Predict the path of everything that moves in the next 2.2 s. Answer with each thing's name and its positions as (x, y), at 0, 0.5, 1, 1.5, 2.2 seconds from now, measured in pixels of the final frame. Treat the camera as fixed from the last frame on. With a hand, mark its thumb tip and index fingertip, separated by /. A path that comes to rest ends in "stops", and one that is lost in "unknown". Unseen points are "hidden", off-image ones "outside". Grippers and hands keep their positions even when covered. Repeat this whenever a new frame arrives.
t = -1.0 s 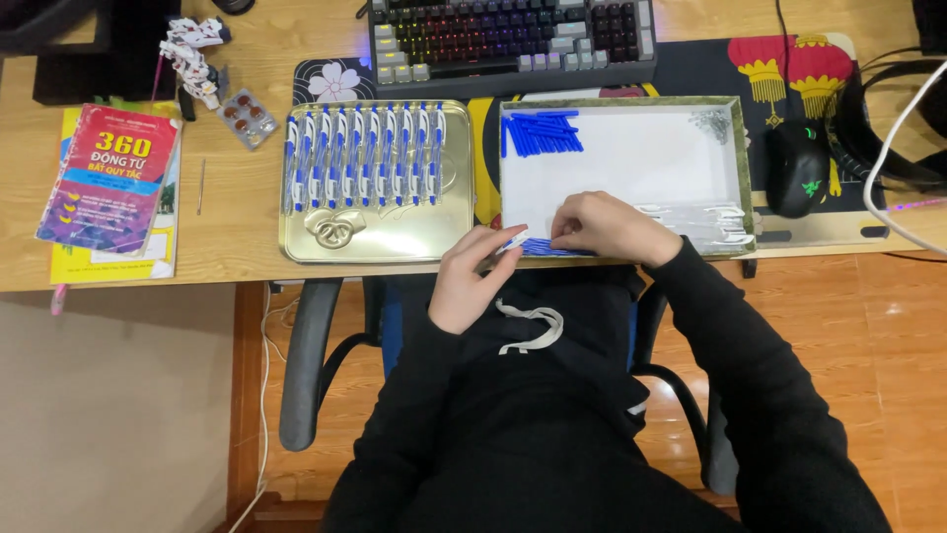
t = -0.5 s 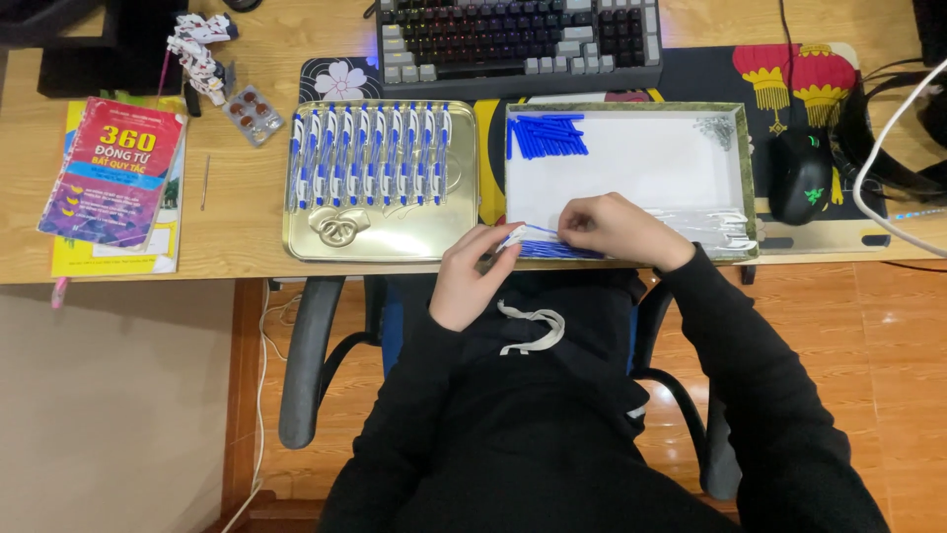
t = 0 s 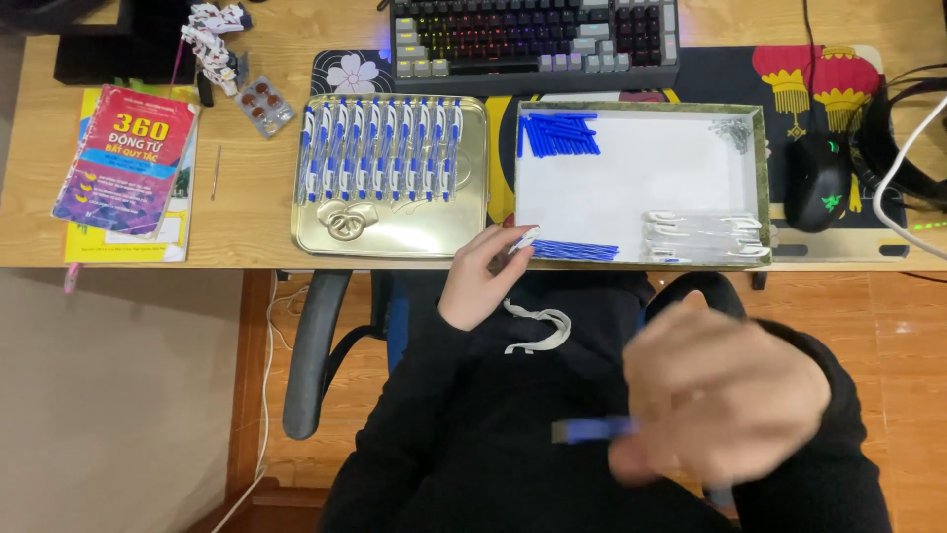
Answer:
clear pen barrel with white clip: (516, 247) (523, 248) (501, 236) (507, 273) (516, 269)
blue pen refill: (607, 428) (592, 331) (583, 272) (572, 277) (563, 267)
left hand: (529, 253)/(533, 227) (533, 257)/(538, 230) (507, 241)/(518, 214) (534, 273)/(546, 264) (539, 270)/(548, 260)
right hand: (686, 458)/(633, 461) outside (582, 360)/(557, 252) (637, 274)/(562, 285) (635, 249)/(567, 266)

